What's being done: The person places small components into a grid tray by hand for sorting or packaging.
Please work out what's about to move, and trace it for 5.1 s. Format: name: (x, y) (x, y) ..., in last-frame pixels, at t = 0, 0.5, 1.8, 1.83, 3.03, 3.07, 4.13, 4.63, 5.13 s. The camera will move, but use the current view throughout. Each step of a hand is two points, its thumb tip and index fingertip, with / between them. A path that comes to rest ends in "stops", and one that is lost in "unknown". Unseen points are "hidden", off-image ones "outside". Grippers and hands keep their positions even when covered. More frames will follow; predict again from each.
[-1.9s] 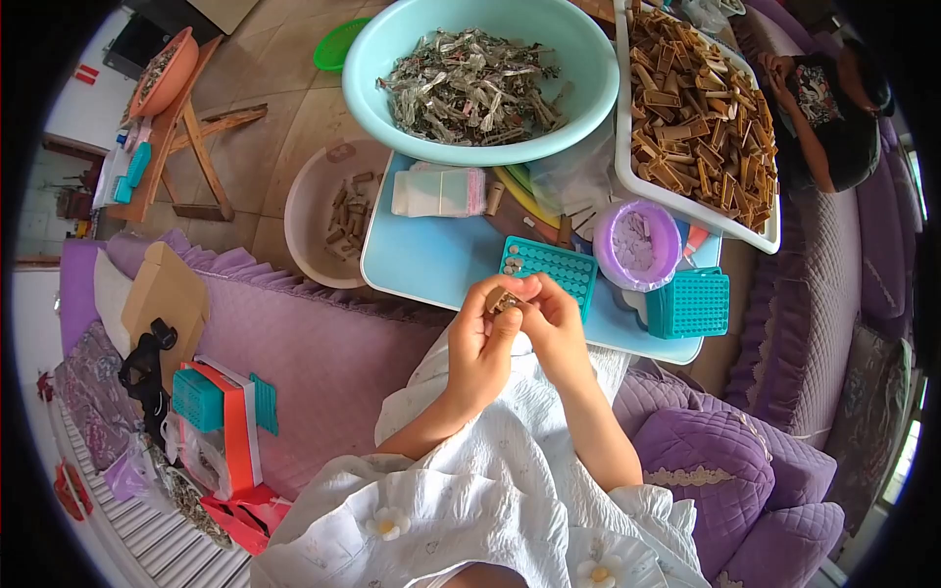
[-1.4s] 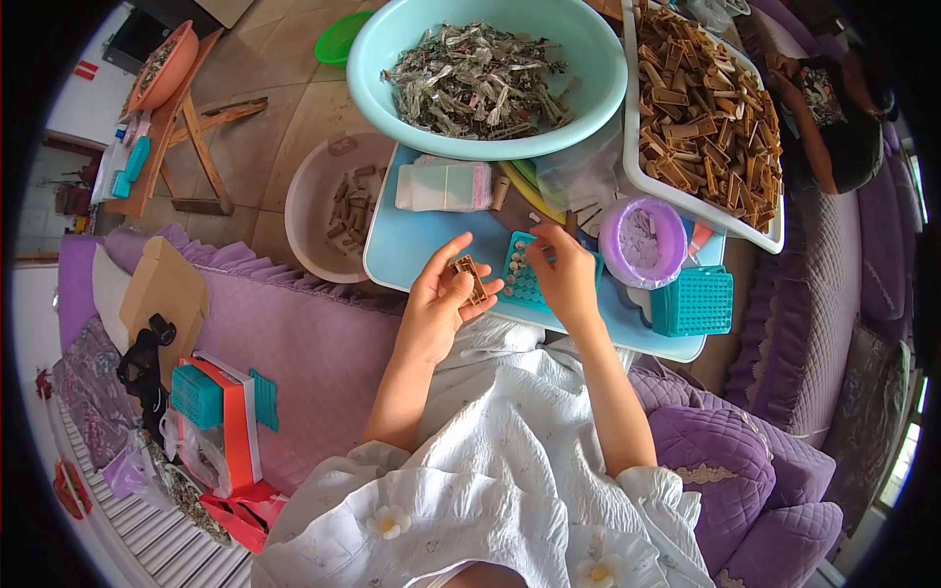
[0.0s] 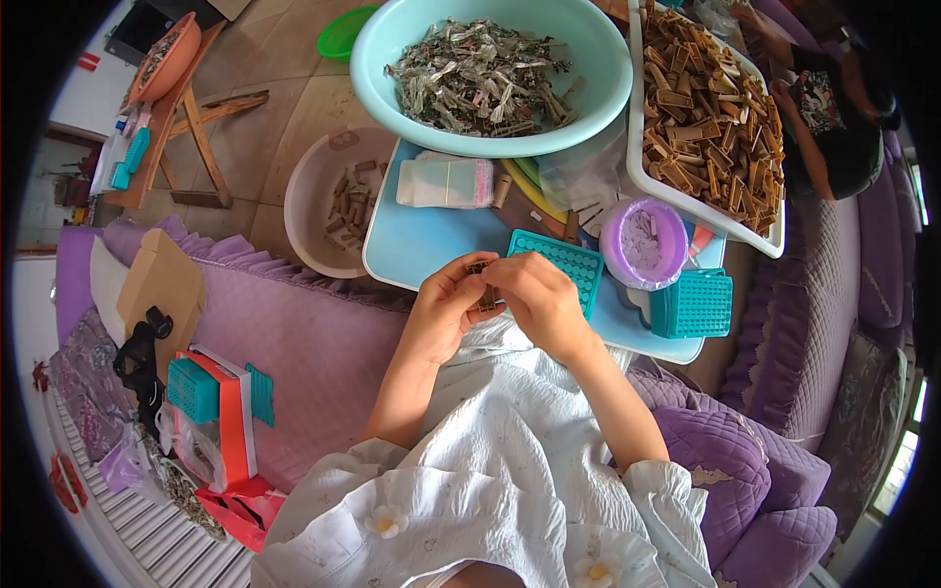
brown plastic casing with metal insert: (484, 287) (469, 292) (488, 306) (489, 304) (488, 307) (490, 309) (546, 319) (535, 302) (545, 282)
left hand: (479, 276)/(494, 260) (469, 278)/(481, 266) (490, 297)/(503, 276) (488, 296)/(501, 275) (489, 293)/(505, 279) (492, 295)/(507, 280) (549, 323)/(559, 307) (539, 289)/(556, 284) (548, 267)/(561, 249)
right hand: (502, 289)/(494, 276) (527, 261)/(527, 248) (504, 305)/(501, 291) (504, 304)/(499, 290) (537, 283)/(537, 271) (533, 290)/(533, 278) (564, 322)/(565, 298) (707, 213)/(714, 196) (742, 198)/(747, 191)

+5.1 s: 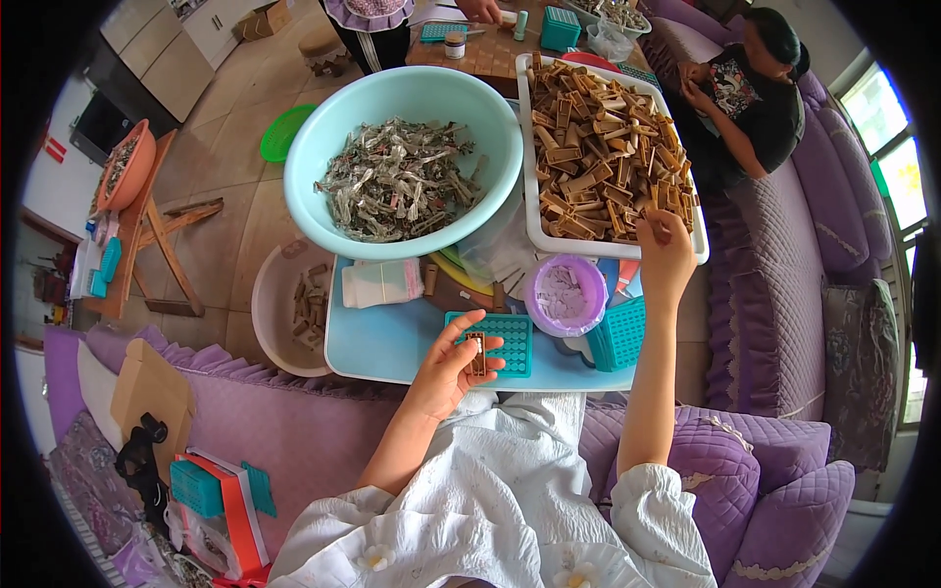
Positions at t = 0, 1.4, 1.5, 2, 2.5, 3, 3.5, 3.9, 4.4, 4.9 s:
brown plastic casing with metal insert: (475, 353) (467, 354) (473, 360) (487, 373) (472, 381) (470, 373) (434, 359) (434, 361) (437, 364) (437, 369)
brown plastic cover half: (651, 215) (531, 358) (504, 372) (499, 373) (478, 382) (474, 375) hidden hidden hidden (437, 366)
left hand: (473, 340)/(484, 321) (447, 360)/(463, 323) (459, 373)/(471, 332) (489, 391)/(489, 346) (464, 385)/(491, 350) (445, 360)/(477, 351) (402, 343)/(433, 338) (408, 343)/(437, 343) (414, 346)/(442, 348) (415, 348)/(450, 346)
right hand: (646, 224)/(651, 215) (533, 364)/(536, 347) (511, 378)/(511, 358) (502, 377)/(506, 358) (469, 409)/(482, 378) (465, 390)/(480, 380) (566, 289)/(568, 283) (565, 284)/(563, 285) (578, 291)/(580, 283) (587, 274)/(585, 273)

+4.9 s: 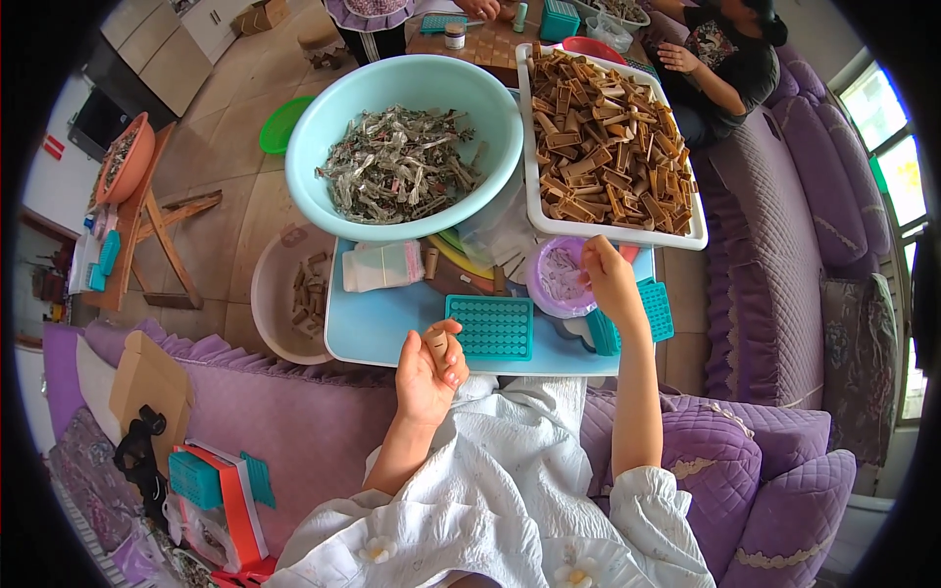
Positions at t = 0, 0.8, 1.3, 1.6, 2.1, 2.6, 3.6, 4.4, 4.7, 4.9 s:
brown plastic casing with metal insert: (438, 350) (446, 337) (477, 347) (489, 353) (494, 344) (503, 334) (507, 344) (506, 391) (483, 351) (466, 321)
brown plastic cover half: (438, 347) (446, 334) (477, 347) (489, 353) (494, 344) (503, 334) hidden hidden hidden hidden
small hand screwdriver: (578, 338) (578, 338) hidden hidden hidden hidden (534, 339) (459, 367) (506, 360) (526, 353)
left hand: (417, 329)/(452, 327) (427, 328)/(451, 317) (448, 329)/(491, 323) (461, 333)/(507, 331) (480, 324)/(513, 323) (487, 314)/(518, 309) (510, 351)/(502, 326) (546, 400)/(529, 344) (504, 347)/(510, 316) (461, 327)/(478, 308)
right hand: (587, 257)/(585, 256) (590, 263)/(590, 260) (514, 332)/(517, 321) (510, 338)/(512, 331) (512, 326)/(509, 320) (516, 313)/(516, 311) (536, 346)/(542, 328) (500, 393)/(497, 377) (489, 358)/(510, 318) (479, 353)/(493, 293)

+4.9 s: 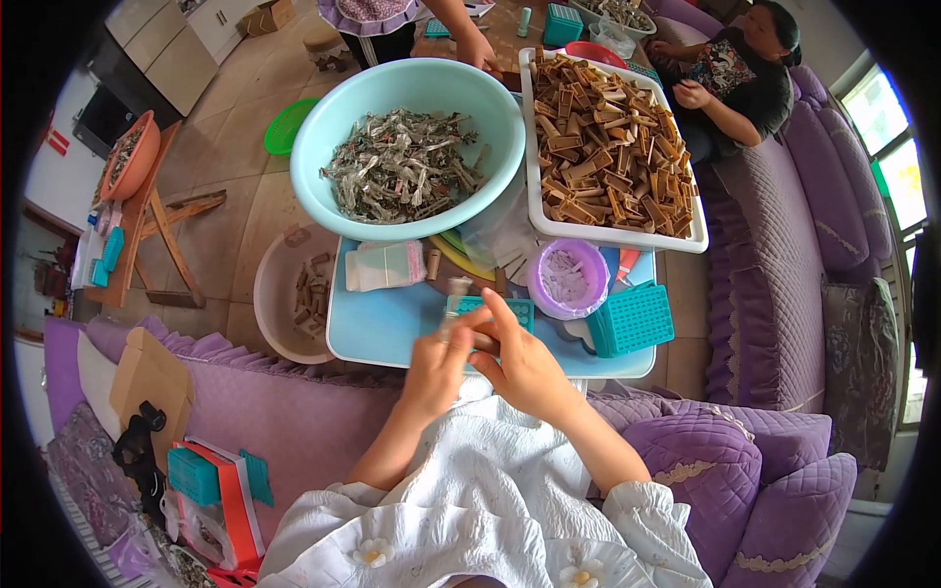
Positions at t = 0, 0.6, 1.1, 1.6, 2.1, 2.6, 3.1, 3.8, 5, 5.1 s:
brown plastic casing half: hidden hidden hidden (654, 169) (672, 209) hidden hidden hidden (537, 323) (528, 329)
clear and silver component strip: hidden hidden hidden (443, 142) (423, 84) (348, 103) (353, 113) (400, 168) (516, 322) (513, 324)
small hand screwdriver: (527, 355) (579, 340) stops
left hand: (462, 326)/(479, 308) (290, 278)/(281, 280) (404, 125)/(407, 123) (430, 131)/(428, 125) (414, 76)/(413, 64) (366, 95)/(357, 94) (367, 108)/(361, 103) (386, 151)/(385, 142) (519, 331)/(514, 314) (516, 332)/(507, 319)
right hand: (480, 352)/(495, 292) (557, 110)/(562, 103) (587, 95)/(589, 94) (643, 173)/(650, 176) (662, 211)/(678, 194) (666, 547)/outside unknown

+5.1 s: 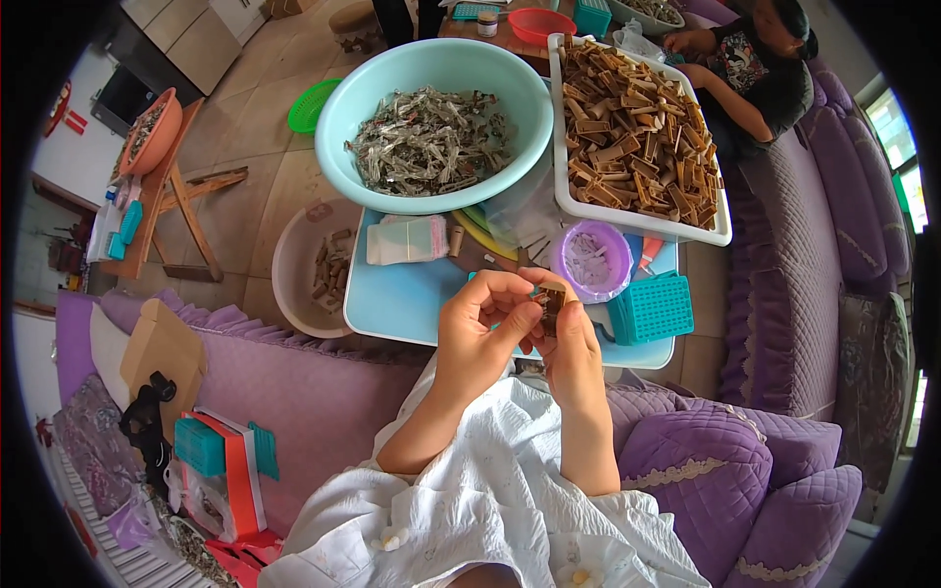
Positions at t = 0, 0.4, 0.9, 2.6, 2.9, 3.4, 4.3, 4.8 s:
brown plastic casing half: (550, 304) (542, 324) (525, 335) (511, 324) (512, 334) (455, 330) (437, 341) (437, 343)
clear and silver component strip: (535, 298) (541, 319) (525, 337) (510, 323) (514, 336) hidden hidden hidden
left hand: (538, 306)/(529, 293) (543, 326)/(515, 281) (529, 357)/(541, 309) (502, 330)/(510, 296) (517, 345)/(517, 315) (455, 334)/(456, 309) (432, 332)/(440, 311) (432, 337)/(439, 312)
right hand: (576, 294)/(527, 277) (578, 307)/(512, 305) (547, 322)/(500, 345) (542, 343)/(544, 306) (518, 342)/(519, 331) (489, 351)/(482, 327) (481, 295)/(477, 286) (451, 361)/(447, 344)

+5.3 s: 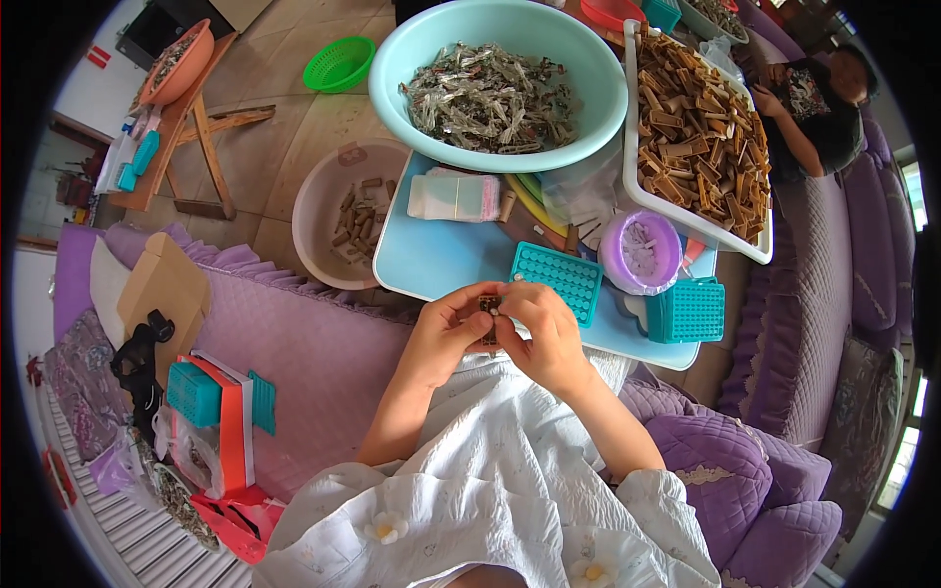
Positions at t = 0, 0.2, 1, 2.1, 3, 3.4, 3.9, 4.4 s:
brown plastic casing half: (490, 320) (486, 324) (483, 320) (471, 314) (494, 322) (510, 325) (514, 327) (453, 307)
left hand: (486, 310)/(498, 285) (487, 311)/(498, 290) (482, 312)/(492, 293) (470, 302)/(482, 290) (494, 314)/(503, 295) (511, 316)/(519, 298) (518, 336)/(527, 317) (454, 294)/(468, 285)
right hand: (500, 318)/(508, 305) (500, 321)/(501, 308) (518, 284)/(520, 272) (540, 286)/(540, 271) (521, 301)/(520, 292) (527, 316)/(527, 308) (530, 337)/(533, 325) (514, 209)/(533, 202)

